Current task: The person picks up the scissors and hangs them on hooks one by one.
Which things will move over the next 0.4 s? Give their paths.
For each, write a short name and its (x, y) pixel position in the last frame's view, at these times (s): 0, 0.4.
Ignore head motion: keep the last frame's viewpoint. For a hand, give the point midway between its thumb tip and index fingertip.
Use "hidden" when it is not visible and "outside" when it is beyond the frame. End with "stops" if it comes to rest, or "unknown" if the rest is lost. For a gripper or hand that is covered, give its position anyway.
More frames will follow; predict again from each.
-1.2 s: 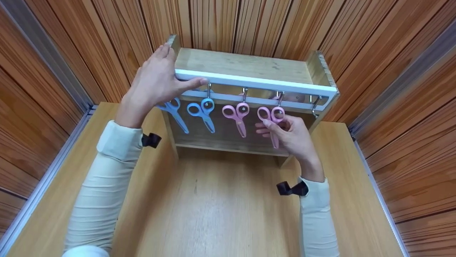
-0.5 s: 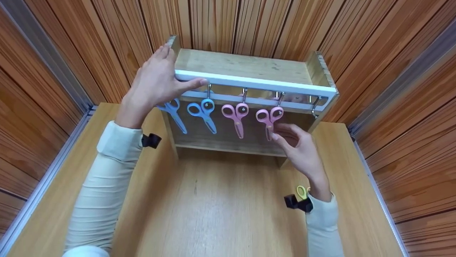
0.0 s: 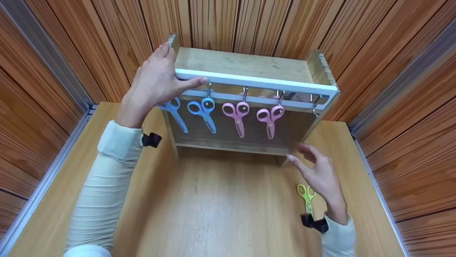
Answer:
right hand: (296, 153) (310, 166)

